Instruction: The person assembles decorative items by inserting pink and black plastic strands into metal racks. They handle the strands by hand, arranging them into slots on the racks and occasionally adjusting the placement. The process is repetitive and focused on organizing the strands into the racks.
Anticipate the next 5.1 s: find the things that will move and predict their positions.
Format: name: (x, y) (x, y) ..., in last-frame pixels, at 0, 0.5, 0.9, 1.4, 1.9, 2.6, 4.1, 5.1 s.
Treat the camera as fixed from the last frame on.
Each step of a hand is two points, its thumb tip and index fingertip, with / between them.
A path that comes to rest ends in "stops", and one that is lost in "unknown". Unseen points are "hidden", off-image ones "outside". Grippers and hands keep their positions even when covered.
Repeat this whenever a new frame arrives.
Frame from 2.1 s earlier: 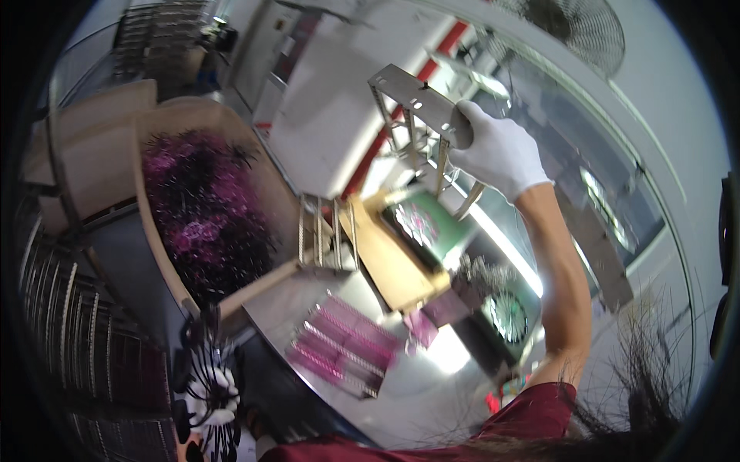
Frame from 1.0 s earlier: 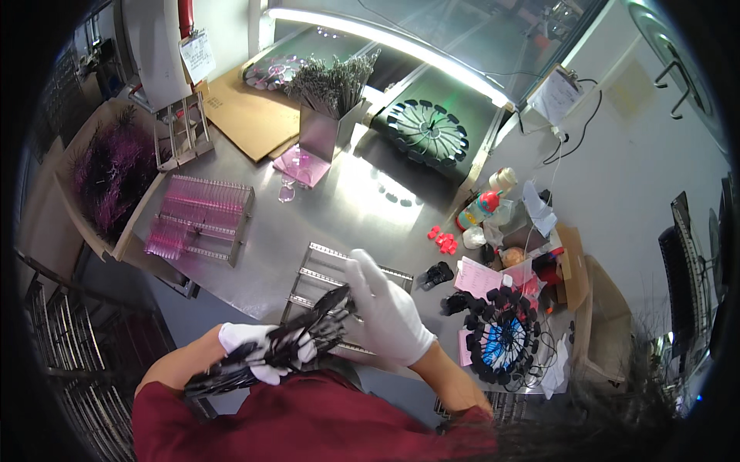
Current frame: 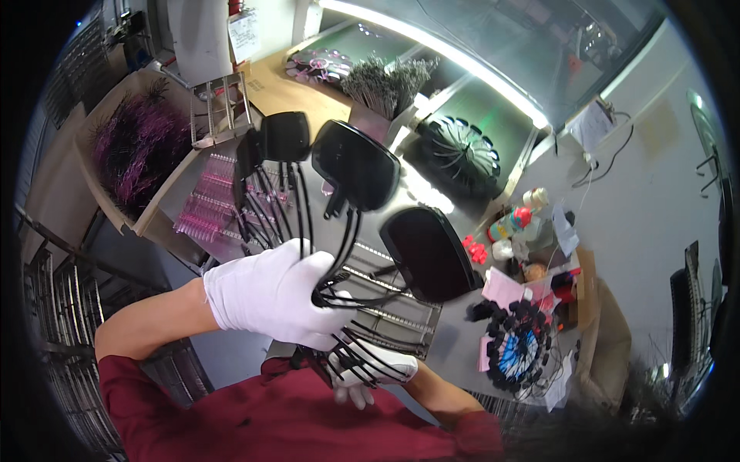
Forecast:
bunch of black lens wheels: (330, 260) (343, 262) (298, 240) (274, 238) (345, 272) (348, 287) (297, 254) hidden
left hand: (321, 333)/(333, 303) (338, 318)/(355, 303) (307, 286)/(320, 267) (291, 284)/(305, 257) (349, 305)/(367, 282) (363, 311)/(362, 276) (307, 272)/(308, 234) (374, 304)/(381, 275)
right hand: (341, 379)/(340, 384) (332, 364)/(329, 353) (350, 355)/(329, 363) (322, 353)/(307, 341) (334, 351)/(318, 339) (356, 336)/(341, 332) (351, 306)/(351, 290) (358, 316)/(369, 266)

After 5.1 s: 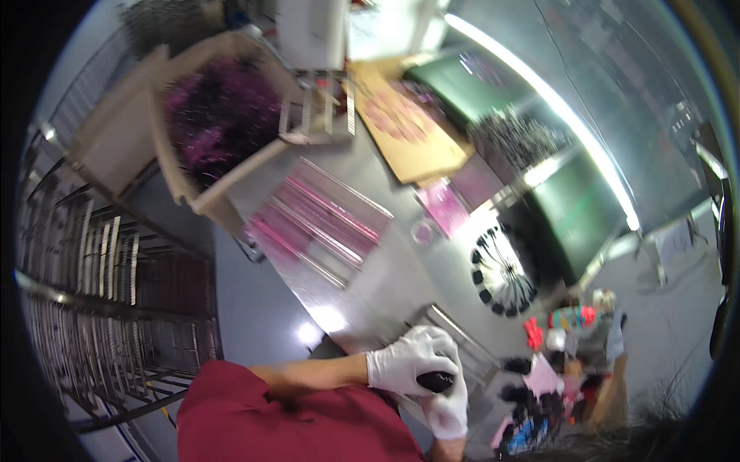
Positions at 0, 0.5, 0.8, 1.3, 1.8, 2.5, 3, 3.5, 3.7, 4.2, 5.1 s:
stack of black lenses: (436, 381) (440, 368) (474, 336) (438, 304) (443, 316) (444, 317) (451, 323) (469, 338) (471, 339) (474, 336) (488, 342)
stack of black lenses: hidden hidden (412, 353) (413, 352) (410, 351) (409, 347) (408, 346) (410, 346) (429, 356) (503, 374) hidden
left hand: (439, 388)/(456, 364) (436, 390)/(446, 373) (430, 368)/(433, 350) (429, 364)/(429, 343) (426, 361)/(426, 341) (423, 358)/(425, 338) (423, 354)/(422, 337) (426, 356)/(424, 337) (442, 368)/(444, 347) (501, 377)/(495, 335) (456, 321)/(459, 306)
right hand: (422, 398)/(445, 347) (426, 392)/(443, 356) (465, 346)/(471, 324) (428, 310)/(430, 297) (437, 325)/(442, 311) (433, 318)/(437, 309) (443, 330)/(455, 310) (462, 353)/(482, 329) (466, 354)/(486, 331) (494, 380)/(507, 360) (481, 355)/(488, 345)

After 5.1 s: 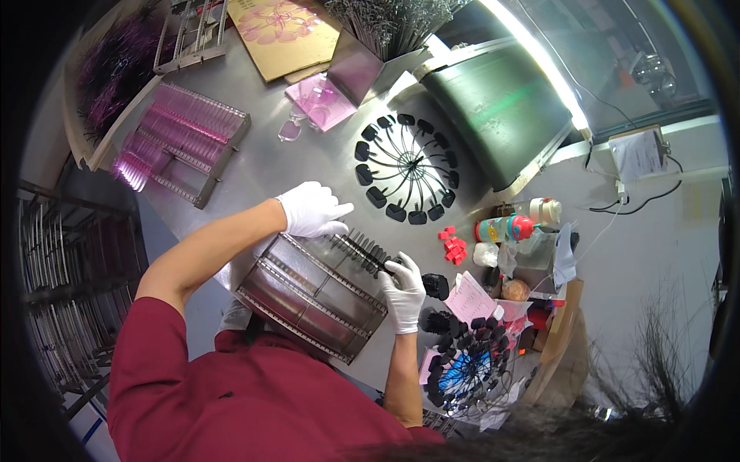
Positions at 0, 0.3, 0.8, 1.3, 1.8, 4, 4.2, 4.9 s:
stack of black lenses: (368, 254) (369, 254) (354, 241) stops
left hand: (338, 230)/(343, 212) (336, 218)/(331, 204) (371, 278)/(389, 253) (383, 295)/(414, 274) (387, 296)/(412, 285) (229, 276)/(242, 246) (266, 293)/(276, 272) (371, 320)/(362, 281)
right hand: (379, 273)/(386, 261) (379, 279)/(387, 262) (379, 286)/(387, 267) (388, 292)/(415, 270) (435, 267)/(446, 275) (331, 287)/(356, 256) (350, 303)/(377, 274) (345, 331)/(362, 301)

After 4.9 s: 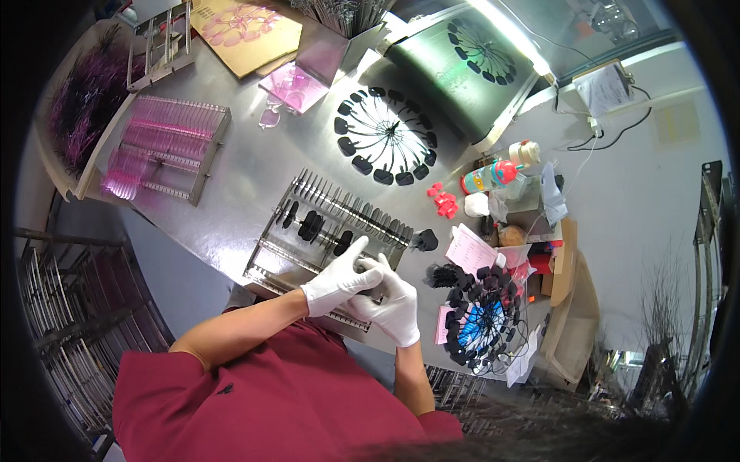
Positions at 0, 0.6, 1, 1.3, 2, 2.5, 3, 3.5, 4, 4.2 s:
left hand: (380, 276)/(363, 246) (310, 253)/(332, 230) (330, 265)/(358, 250) (345, 268)/(368, 251) (345, 266)/(366, 248) (354, 272)/(376, 252) (371, 280)/(389, 259) (374, 284)/(388, 266) (341, 306)/(351, 295) (339, 304)/(347, 294)
right hand: (357, 294)/(367, 260) (348, 257)/(353, 233) (386, 280)/(401, 254) (370, 273)/(376, 253) (370, 270)/(375, 259) (387, 283)/(399, 260) (381, 277)/(391, 259) (386, 279)/(395, 266) stops

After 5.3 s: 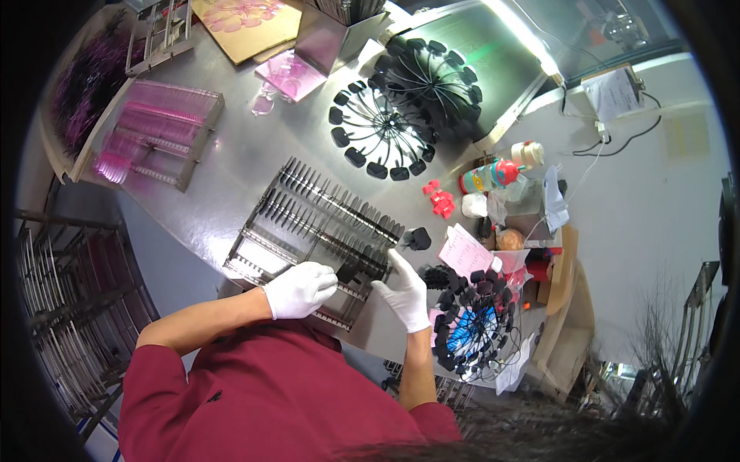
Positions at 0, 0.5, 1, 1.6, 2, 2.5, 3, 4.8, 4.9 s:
slotted metal rack: (314, 243) (314, 243) (314, 243) (318, 242) (320, 245) (323, 231) (309, 244) (292, 227) (292, 227)
black spoked lens wheel: (383, 127) (383, 127) (383, 127) (383, 127) (383, 127) (383, 127) (383, 127) (299, 196) (303, 209)
black spoked lens wheel: (430, 87) (430, 87) (430, 87) (430, 87) (430, 87) (430, 87) (430, 87) (253, 181) (259, 198)
left hand: (323, 301)/(328, 292) (326, 301)/(331, 292) (329, 300)/(329, 292) (291, 301)/(285, 296) (294, 303)/(286, 297) (294, 287)/(286, 274) (282, 308)/(270, 298) (273, 250)/(300, 141) (271, 266)/(307, 160)
right hand: (373, 284)/(392, 251) (374, 285)/(393, 259) (426, 229)/(439, 243) (332, 239)/(349, 214) (326, 253)/(338, 218) (342, 276)/(355, 265) (422, 223)/(430, 230) (318, 183)/(313, 204) (318, 193)/(314, 213)

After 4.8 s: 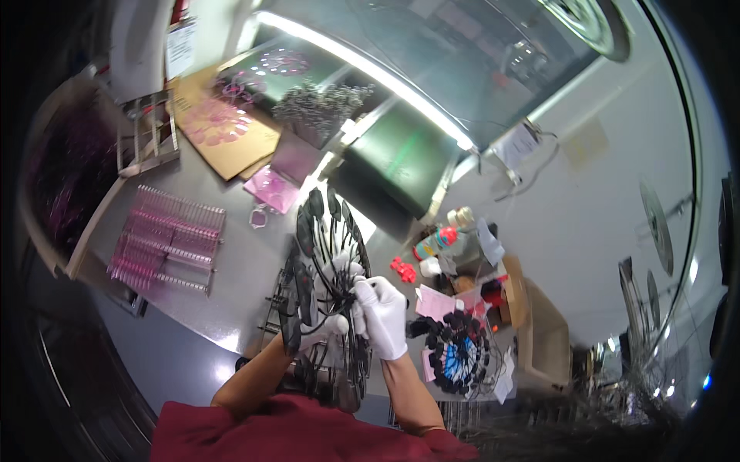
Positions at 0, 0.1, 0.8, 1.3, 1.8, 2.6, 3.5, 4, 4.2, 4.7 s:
black spoked lens wheel: (341, 289) (347, 296) (324, 367) (360, 402) (302, 436) (236, 389) (220, 321) (273, 334) (244, 330) (259, 327)
black spoked lens wheel: (318, 283) (326, 292) (331, 367) (375, 407) (330, 427) (238, 390) (233, 329) (294, 342) (261, 338) (268, 332)
small pile of black lenses: hidden hidden (415, 306) (415, 306) (386, 311) (403, 309) stops
left hand: (349, 320)/(337, 254) (353, 329)/(348, 265) (334, 411)/(345, 392) (361, 431)/(376, 415) (330, 452)/(327, 431) (245, 420)/(258, 400) (257, 348)/(255, 346) (325, 373)/(335, 366) (293, 360)/(303, 345) (298, 359)/(307, 349)
right hand: (363, 278)/(357, 291) (362, 284)/(357, 297) (372, 327)/(373, 306) (404, 362)/(400, 349) (394, 312)/(386, 307) (310, 373)/(312, 354) (302, 415)/(281, 429) (322, 419)/(297, 421) (320, 425)/(301, 415) (302, 408)/(279, 409)

